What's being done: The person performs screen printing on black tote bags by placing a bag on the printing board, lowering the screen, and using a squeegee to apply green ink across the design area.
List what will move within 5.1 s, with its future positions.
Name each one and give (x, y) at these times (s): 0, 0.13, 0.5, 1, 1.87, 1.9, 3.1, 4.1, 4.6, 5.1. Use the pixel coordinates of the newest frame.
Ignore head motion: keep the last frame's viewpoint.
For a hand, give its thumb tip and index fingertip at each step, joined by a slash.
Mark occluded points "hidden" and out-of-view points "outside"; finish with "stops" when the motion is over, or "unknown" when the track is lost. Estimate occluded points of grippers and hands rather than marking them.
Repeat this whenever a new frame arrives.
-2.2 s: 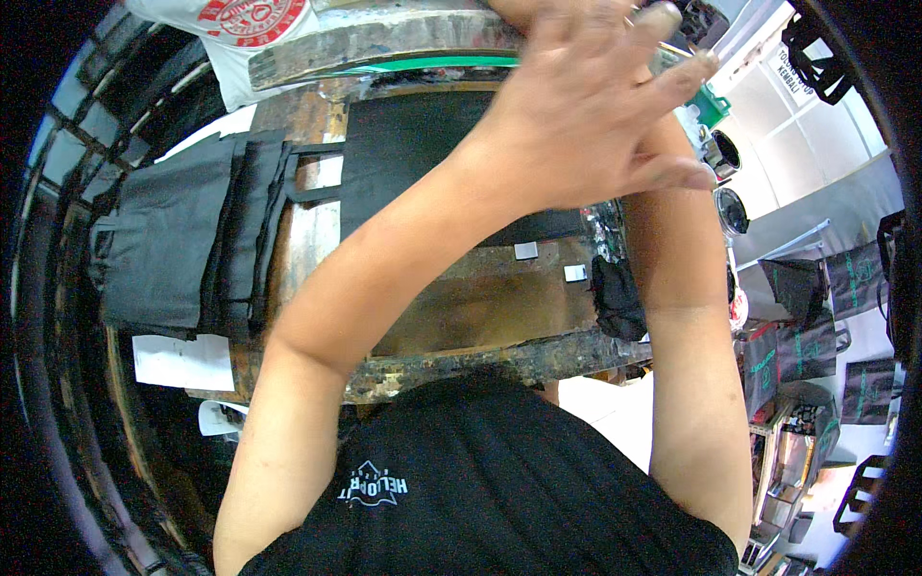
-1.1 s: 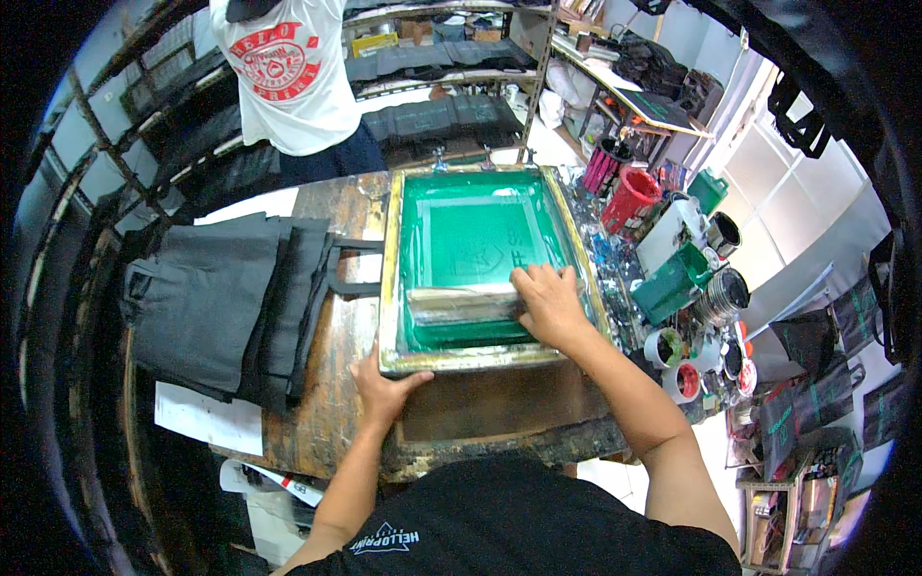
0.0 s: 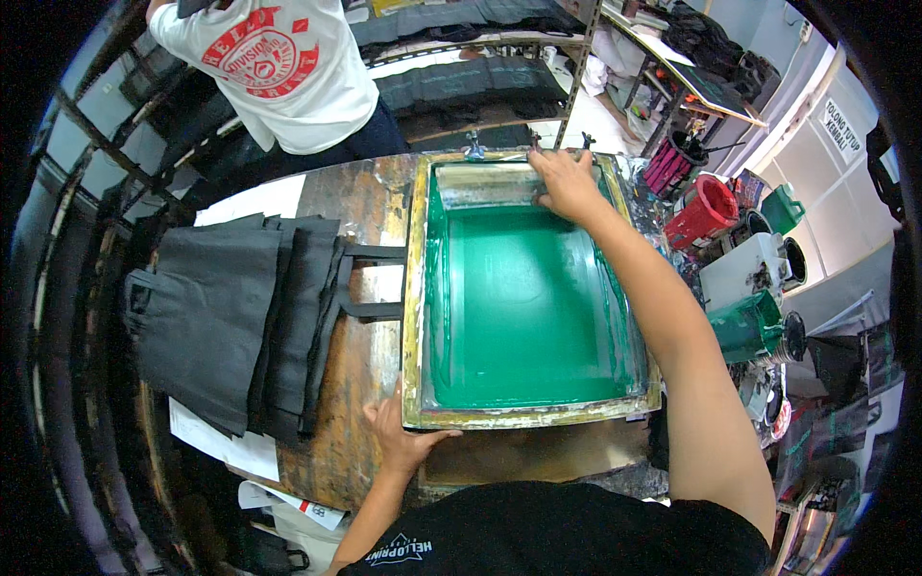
wooden screen printing frame with green mesh: (526, 295) (525, 293) (534, 288) (534, 288) (534, 288) (534, 288) (544, 278) (525, 240) (524, 197) (506, 193)
wooden squeegee: (504, 183) (504, 174) (506, 159) (508, 179) (522, 374) (521, 379) (528, 391) (530, 259) (526, 138) (507, 124)
black tote bag: hidden hidden hidden hidden hidden hidden hidden (514, 361) (438, 344) (259, 307)
left hand: (461, 434)/(403, 377) (457, 432)/(399, 378) (456, 351)/(407, 282) (512, 191)/(476, 174) (519, 387)/(480, 378) (518, 393)/(479, 384) (427, 409)/(391, 374) (420, 364)/(404, 332) (260, 281)/(255, 240) (142, 312)/(132, 297)
right hand: (541, 201)/(533, 162) (534, 190)/(526, 150) (538, 173)/(531, 142) (536, 190)/(529, 169) (553, 373)/(549, 362) (553, 379)/(550, 368) (552, 404)/(548, 375) (561, 278)/(612, 234) (545, 151)/(607, 110) (555, 132)/(612, 94)

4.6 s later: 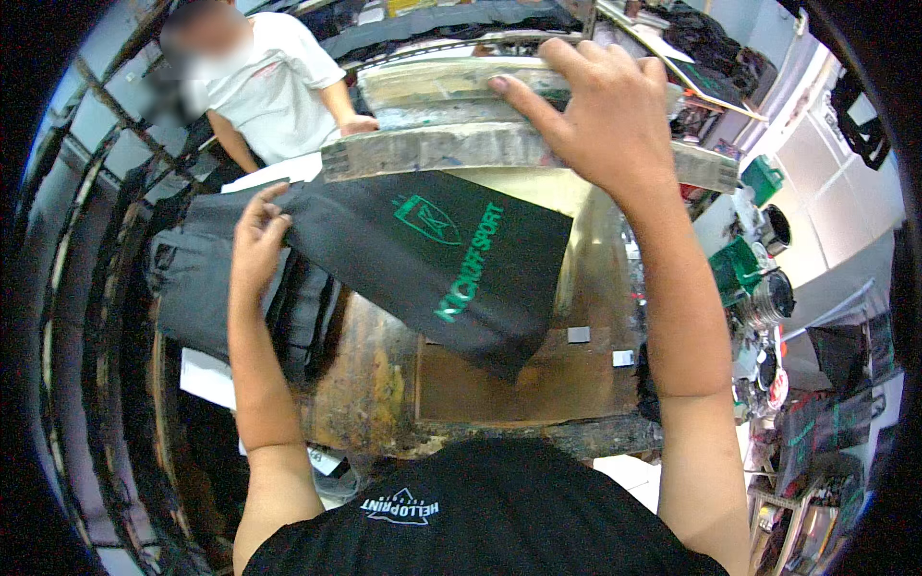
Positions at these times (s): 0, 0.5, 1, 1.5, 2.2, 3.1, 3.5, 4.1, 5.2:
wooden screen printing frame with green mesh: (504, 147) (486, 146) (489, 121) (509, 114) (519, 123) (514, 140) (509, 137) (516, 202) (514, 241)
wooden squeegee: (490, 86) (478, 79) (484, 64) (490, 55) (471, 76) hidden hidden (514, 231) (505, 277)
black tote bag: (432, 259) (278, 257) (186, 124) (186, 124) hidden hidden hidden hidden hidden
black tote bag: (194, 274) (210, 276) (223, 279) (245, 257) (436, 245) (509, 250) (511, 250) (508, 327) hidden
left hand: (285, 223)/(284, 190) (166, 267)/(157, 254) (274, 315)/(243, 306) (296, 273)/(295, 282) (505, 289)/(486, 252) (586, 318)/(572, 267) (562, 316)/(543, 267) (433, 303)/(400, 259) (444, 372)/(399, 317)
right hand: (499, 90)/(551, 67) (507, 78)/(553, 55) (520, 69)/(564, 48) (509, 57)/(557, 36) (486, 33)/(547, 44) (488, 31)/(544, 30) (500, 39)/(568, 35) (546, 255)/(551, 210) (546, 284)/(529, 261)

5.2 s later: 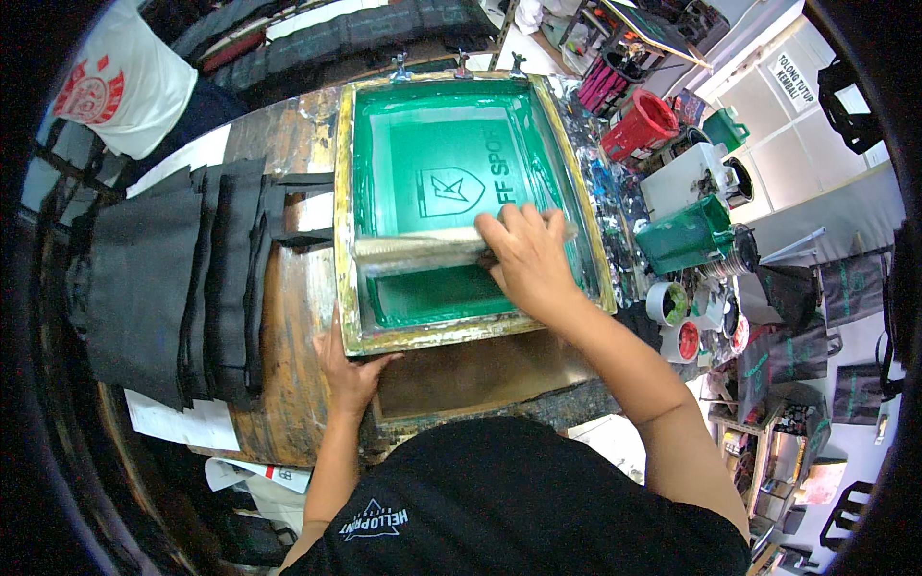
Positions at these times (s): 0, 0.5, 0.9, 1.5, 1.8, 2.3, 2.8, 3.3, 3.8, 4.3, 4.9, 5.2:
wooden screen printing frame with green mesh: (458, 202) (460, 220) (457, 210) (465, 211) (465, 211) (465, 211) (465, 211) (463, 208) (465, 204) (456, 160) (450, 65) (450, 53)
wooden squeegee: (454, 248) (433, 104) (427, 78) (428, 86) (439, 88) (449, 173) (462, 304) (470, 318) (473, 313) (462, 101) (427, 12) outside
black tote bag: (472, 315) (472, 315) (472, 315) (472, 315) (472, 315) (472, 315) (472, 315) (472, 315) (472, 315) (472, 315) (475, 208) (470, 214)
left hand: (396, 357)/(336, 306) (402, 368)/(337, 315) (397, 364)/(338, 315) (427, 104)/(399, 71) (429, 95)/(397, 85) (438, 184)/(401, 176) (456, 313)/(415, 307) (397, 356)/(337, 314) (395, 356)/(333, 311) (336, 232)/(233, 193) (361, 288)/(337, 251) (285, 230)/(287, 205)
right hand: (502, 251)/(482, 228) (465, 115)/(454, 79) (457, 93)/(449, 57) (463, 87)/(454, 72) (463, 102)/(460, 76) (485, 173)/(474, 159) (506, 297)/(497, 284) (501, 326)/(479, 302) (507, 323)/(486, 298) (482, 114)/(534, 69) outside outside

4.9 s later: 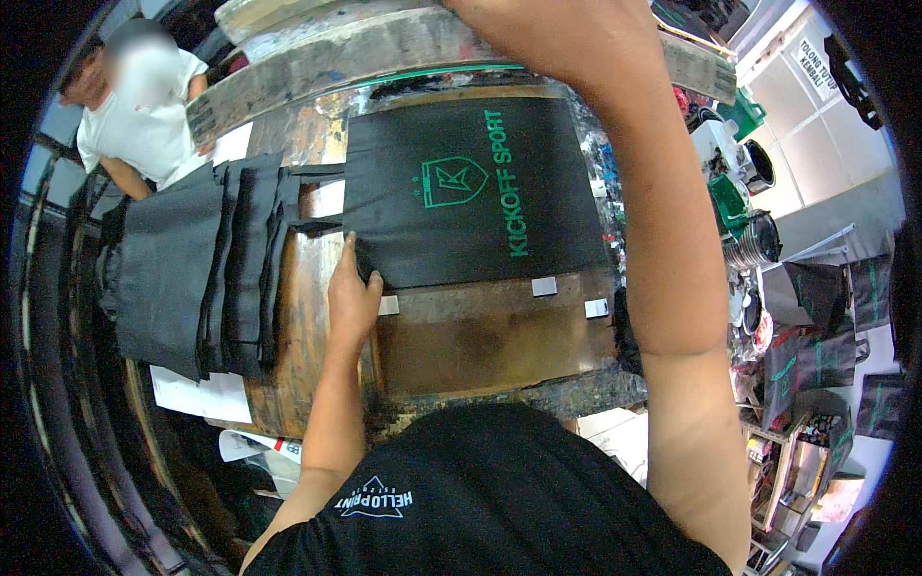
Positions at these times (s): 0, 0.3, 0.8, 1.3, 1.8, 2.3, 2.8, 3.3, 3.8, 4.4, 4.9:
wooden screen printing frame with green mesh: (432, 55) (432, 43) (421, 50) (448, 56) (449, 87) (441, 89) (427, 66) (433, 55) (452, 55) (446, 64) (455, 117)
wooden squeegee: (375, 12) outside outside outside (403, 17) (395, 21) outside outside hidden hidden (388, 81)
black tote bag: (473, 190) (453, 192) (225, 235) hidden hidden hidden hidden hidden hidden hidden hidden
black tote bag: (170, 271) (170, 271) (170, 271) (170, 271) (170, 271) (166, 272) (150, 277) (375, 225) (445, 192) (468, 199) (477, 249)
left hand: (371, 270)/(349, 235) (297, 215)/(299, 192) (113, 266)/(109, 253) (302, 315)/(292, 313) (230, 287)/(213, 291) (224, 291)/(209, 298) (195, 265)/(192, 270) (482, 180)/(473, 172) (525, 244)/(500, 182) (557, 257)/(527, 192) (292, 204)/(257, 174)
right hand: outside outside outside outside (438, 24)/outside (435, 22)/outside outside outside outside outside (423, 59)/(491, 34)

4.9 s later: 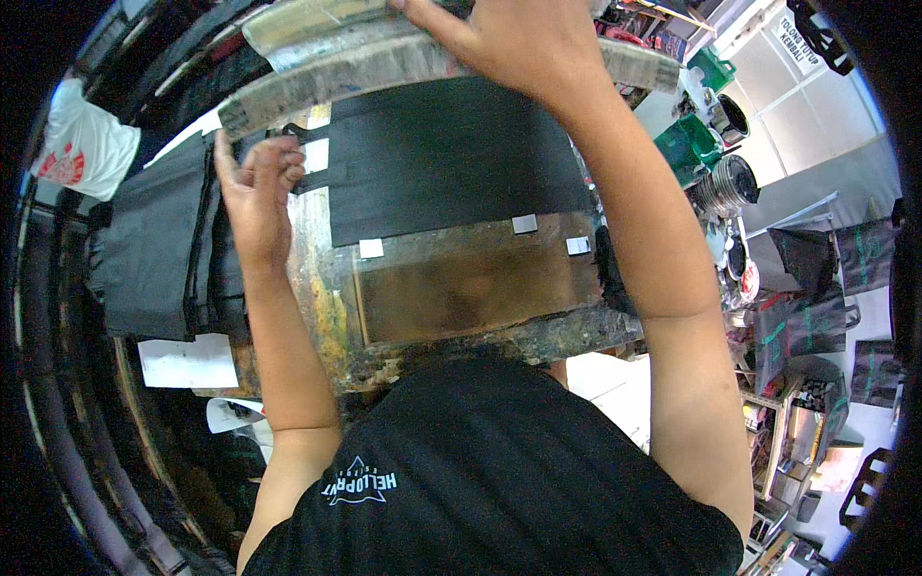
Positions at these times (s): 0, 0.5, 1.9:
wooden screen printing frame with green mesh: (432, 65) (448, 123) (446, 147)
wooden squeegee: (375, 20) (432, 150) (424, 47)
left hand: (282, 140)/(249, 124) (352, 221)/(317, 192) (399, 291)/(334, 247)
right hand: outside (444, 157)/(456, 113) (456, 60)/(443, 25)

